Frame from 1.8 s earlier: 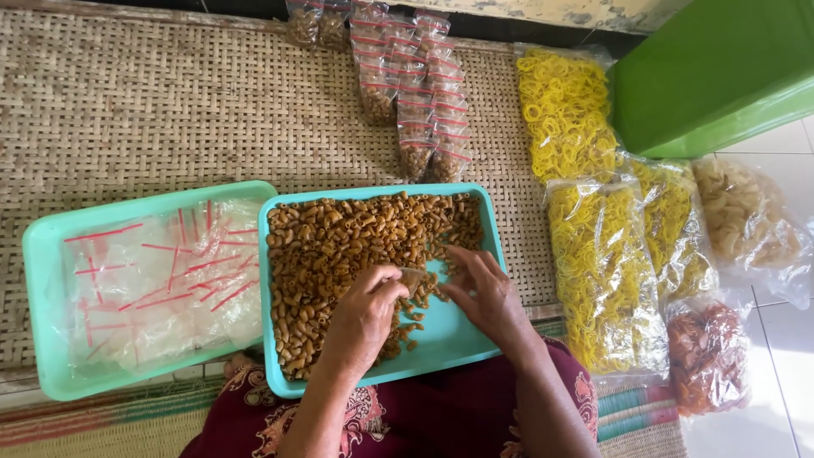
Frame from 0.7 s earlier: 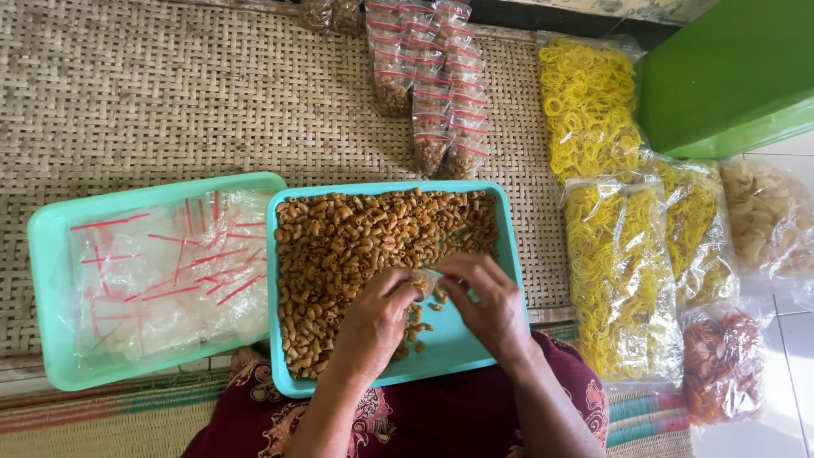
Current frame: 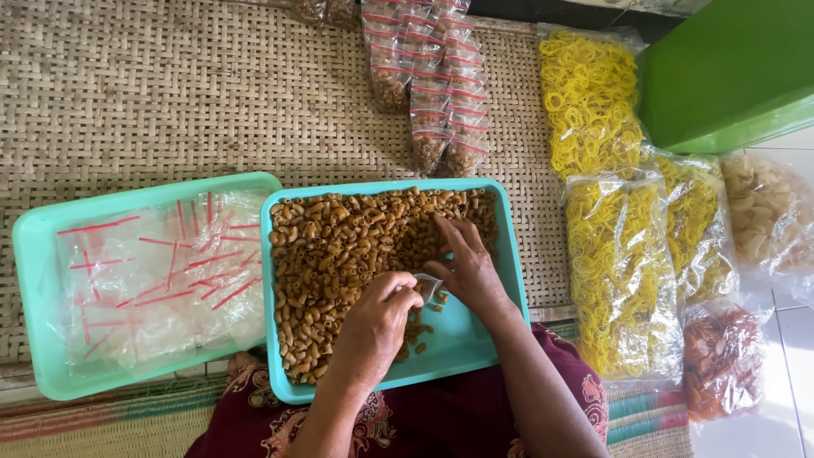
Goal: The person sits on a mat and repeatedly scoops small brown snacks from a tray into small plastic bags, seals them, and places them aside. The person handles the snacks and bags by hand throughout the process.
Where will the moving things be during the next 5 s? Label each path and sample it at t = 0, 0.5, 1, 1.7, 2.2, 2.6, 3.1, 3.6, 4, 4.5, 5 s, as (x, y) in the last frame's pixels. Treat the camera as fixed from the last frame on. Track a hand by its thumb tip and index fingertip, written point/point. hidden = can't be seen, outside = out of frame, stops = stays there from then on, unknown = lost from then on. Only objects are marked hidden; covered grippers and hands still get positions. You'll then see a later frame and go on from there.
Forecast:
small clear zip bag: (425, 290) (423, 289) (418, 290) (420, 300) (413, 311) stops
left hand: (411, 304)/(417, 302) (409, 302)/(415, 303) (404, 304)/(418, 290) (403, 310)/(412, 314) (400, 320)/(413, 324) stops
right hand: (429, 265)/(437, 217) (431, 258)/(425, 248) (430, 294)/(424, 270) (438, 292)/(432, 283) (422, 327)/(415, 311) (444, 329)/(457, 276) (427, 307)/(427, 297) (419, 321)/(415, 312) (445, 308)/(452, 264) (410, 275)/(415, 242) (430, 288)/(429, 279)

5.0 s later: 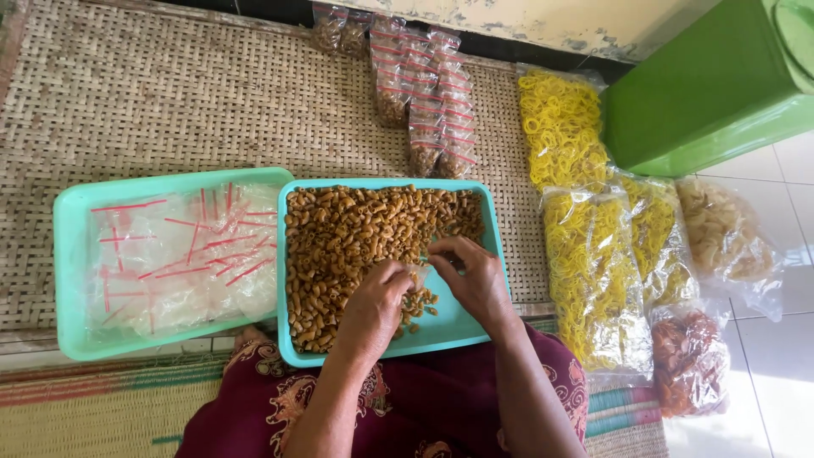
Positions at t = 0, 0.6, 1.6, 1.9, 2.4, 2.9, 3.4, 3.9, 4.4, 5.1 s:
right hand: (430, 258)/(429, 250) (423, 315)/(437, 261) (428, 267)/(429, 259) (434, 267)/(433, 247) (416, 261)/(418, 221) (424, 252)/(420, 240) (431, 268)/(428, 246) (415, 258)/(419, 219) (424, 254)/(420, 246) (429, 283)/(433, 248)

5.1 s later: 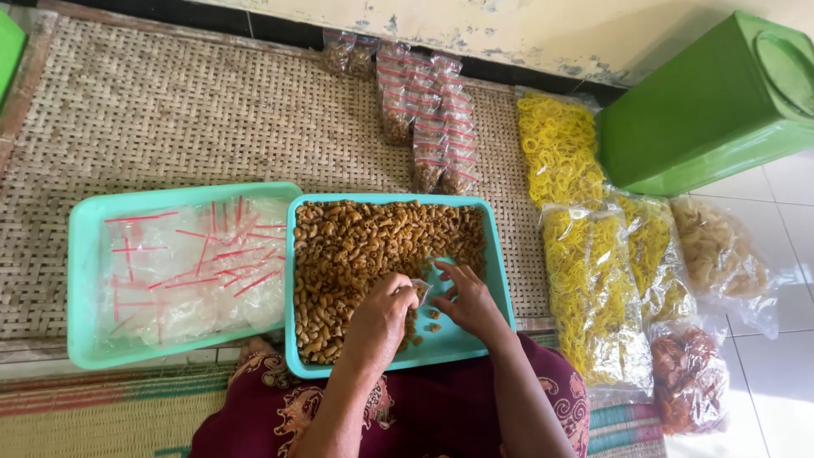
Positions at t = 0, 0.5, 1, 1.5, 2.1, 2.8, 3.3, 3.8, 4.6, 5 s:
right hand: (432, 300)/(436, 265) (410, 269)/(409, 241) (428, 277)/(426, 269) (437, 293)/(437, 263) (415, 264)/(413, 250) (434, 281)/(433, 257) (412, 278)/(414, 243) (421, 265)/(417, 253) (421, 286)/(420, 255) (408, 270)/(407, 261)

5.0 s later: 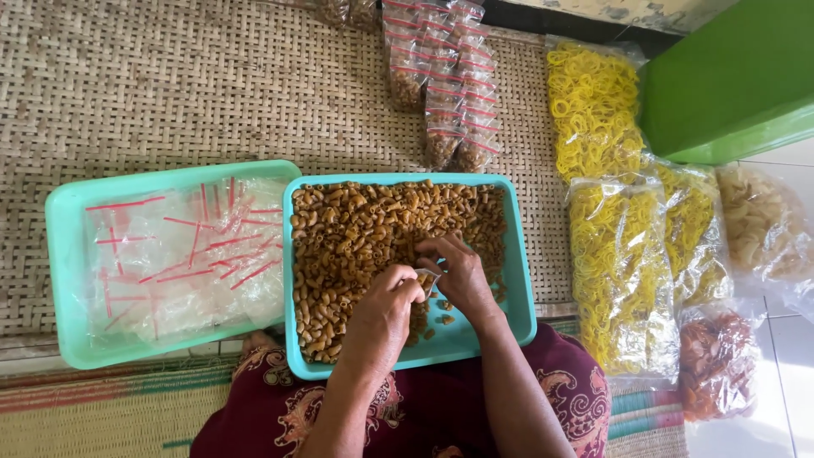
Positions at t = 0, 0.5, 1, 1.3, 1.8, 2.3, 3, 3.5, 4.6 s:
left hand: (410, 296)/(417, 299) (410, 301)/(415, 309) (403, 303)/(409, 311) (407, 296)/(415, 301) (409, 294)/(417, 301) (417, 303)/(422, 304) (424, 280)/(426, 268) (421, 277)/(418, 253) (424, 275)/(421, 271)
right hand: (420, 260)/(418, 250) (430, 298)/(428, 281) (446, 304)/(453, 261) (430, 266)/(437, 223) (435, 257)/(433, 246) (437, 305)/(429, 284) (434, 277)/(439, 273) (435, 274)/(435, 245) (428, 270)/(429, 270)

